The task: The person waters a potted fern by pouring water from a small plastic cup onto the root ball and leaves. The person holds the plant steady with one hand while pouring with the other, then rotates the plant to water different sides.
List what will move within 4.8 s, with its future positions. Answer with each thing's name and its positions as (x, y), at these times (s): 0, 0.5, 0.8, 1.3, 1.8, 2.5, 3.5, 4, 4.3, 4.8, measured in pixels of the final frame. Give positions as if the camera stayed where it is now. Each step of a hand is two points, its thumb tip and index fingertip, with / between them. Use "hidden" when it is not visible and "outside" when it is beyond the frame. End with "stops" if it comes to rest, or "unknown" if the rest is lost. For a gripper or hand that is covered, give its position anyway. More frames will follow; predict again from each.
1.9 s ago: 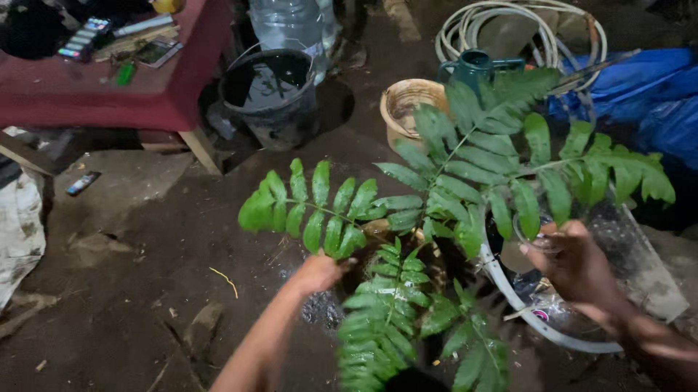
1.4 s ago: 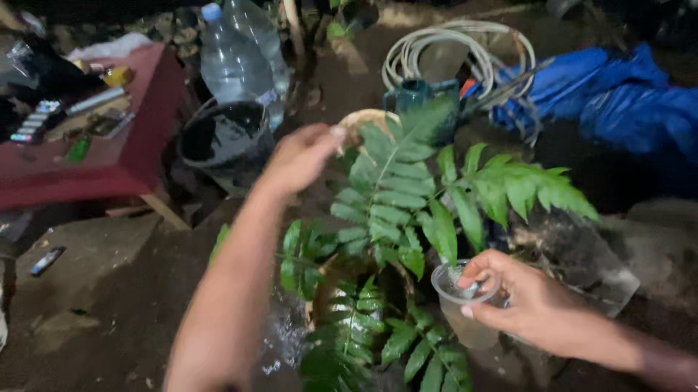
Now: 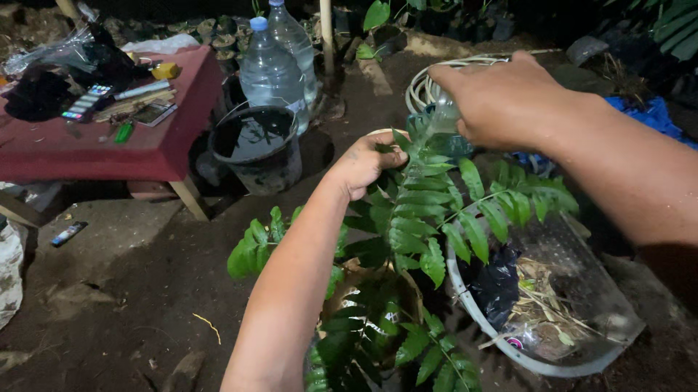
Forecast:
fern with white-netted root ball: (376, 278) (374, 276) (372, 281) (367, 281) (380, 291) (377, 321) (380, 309) (383, 279) (398, 271) (402, 288)
small clear plastic cup: (442, 109) (413, 130) (417, 70) (576, 195) (486, 311) hidden (429, 143) (556, 248) (597, 253) (619, 224)
left hand: (405, 159)/(410, 144) (414, 152)/(412, 146) (410, 149)/(408, 147) (257, 238)/(257, 234) (350, 330)/(347, 303) (371, 339)/(362, 312) (366, 342)/(358, 316) (345, 321)/(340, 305) (331, 326)/(322, 319) (517, 209)/(523, 170)
right hand: (468, 125)/(437, 71) (440, 131)/(398, 88) (441, 98)/(408, 65) (506, 261)/(496, 232) (490, 313)/(490, 293) (420, 188)/(420, 183) (422, 150)/(433, 148) (560, 252)/(566, 240) (624, 251)/(626, 228) (634, 218)/(633, 198)

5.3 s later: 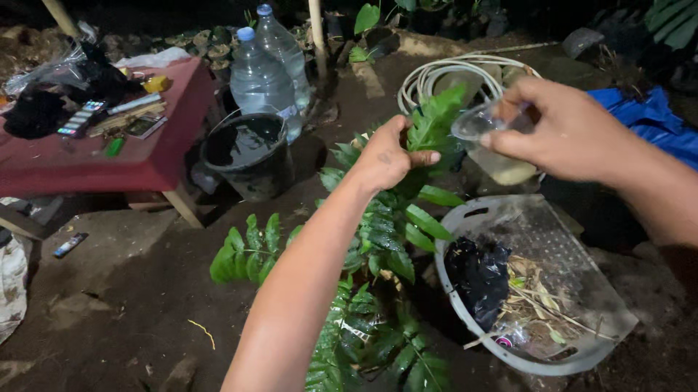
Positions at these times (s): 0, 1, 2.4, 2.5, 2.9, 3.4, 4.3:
fern with white-netted root ball: (369, 285) (358, 286) (339, 285) (338, 282) (332, 278) (353, 288) (361, 277)
small clear plastic cup: (494, 144) (429, 144) (329, 214) (332, 218) (388, 227) (455, 338) (440, 312)
left hand: (439, 159)/(422, 133) (401, 167)/(382, 133) (347, 228)/(340, 206) (335, 233)/(328, 217) (283, 322)/(284, 308) (349, 324)/(331, 282) (375, 296)/(358, 274)
right hand: (490, 144)/(506, 124) (427, 162)/(432, 114) (359, 231)/(327, 203) (359, 236)/(319, 212) (412, 267)/(394, 229) (458, 331)/(459, 316) (440, 300)/(446, 301)

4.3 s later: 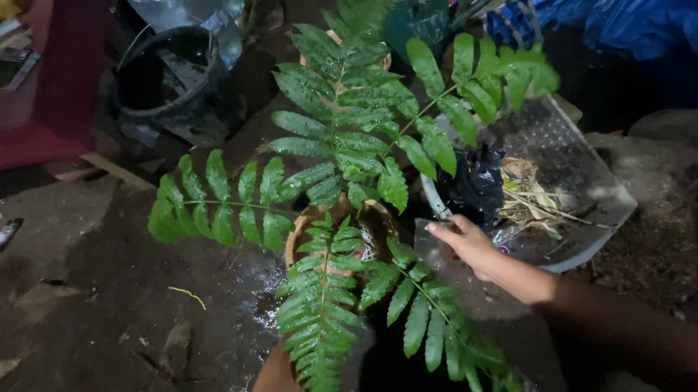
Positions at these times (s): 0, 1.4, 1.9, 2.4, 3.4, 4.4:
fern with white-netted root ball: (344, 223) (337, 235) (331, 230) (320, 236) (328, 239) (340, 215)
left hand: (363, 239)/(340, 217) (343, 246)/(337, 239) (282, 213)/(309, 202) (253, 227)/(287, 209) (273, 221)/(300, 225) (302, 218)/(308, 210)
right hand: (433, 229)/(439, 228) (394, 184)/(393, 184) (401, 195)/(373, 195) (375, 190)/(359, 173) (380, 197)/(365, 174) (391, 172)/(378, 154)

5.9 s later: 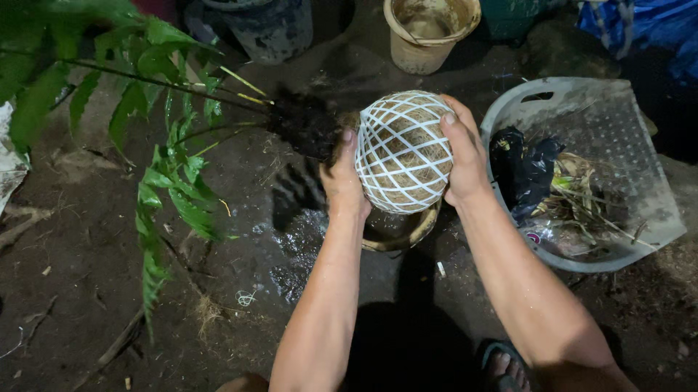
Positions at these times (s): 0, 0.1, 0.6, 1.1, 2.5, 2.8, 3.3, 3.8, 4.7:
left hand: (350, 136)/(354, 130) (350, 134)/(351, 128) (352, 135)/(352, 130) (351, 135)/(346, 126) (351, 133)/(347, 127) (351, 133)/(340, 127) (351, 133)/(338, 126) (350, 132)/(336, 127) (344, 118)/(357, 115)
right hand: (450, 117)/(438, 98) (450, 118)/(438, 100) (450, 119)/(437, 102) (451, 118)/(436, 102) (453, 120)/(436, 104) (453, 119)/(434, 105) (452, 119)/(432, 105) (452, 117)/(432, 104) (474, 108)/(456, 84)

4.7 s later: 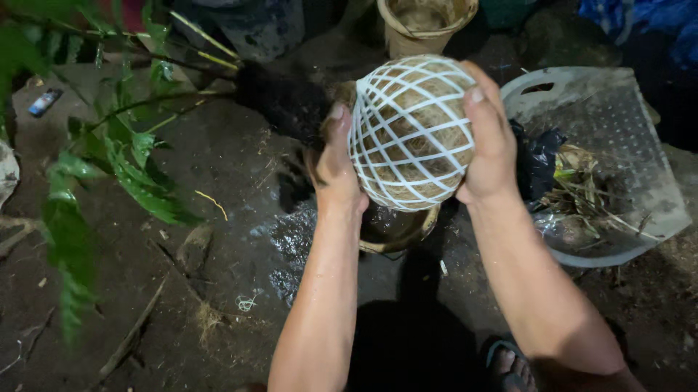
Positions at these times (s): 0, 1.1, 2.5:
fern with white-netted root ball: (390, 128) (382, 158) (383, 154)
left hand: (340, 111)/(353, 108) (343, 122)/(341, 112) (343, 122)/(337, 110)
right hand: (475, 98)/(456, 74) (453, 107)/(422, 109) (455, 106)/(421, 108)

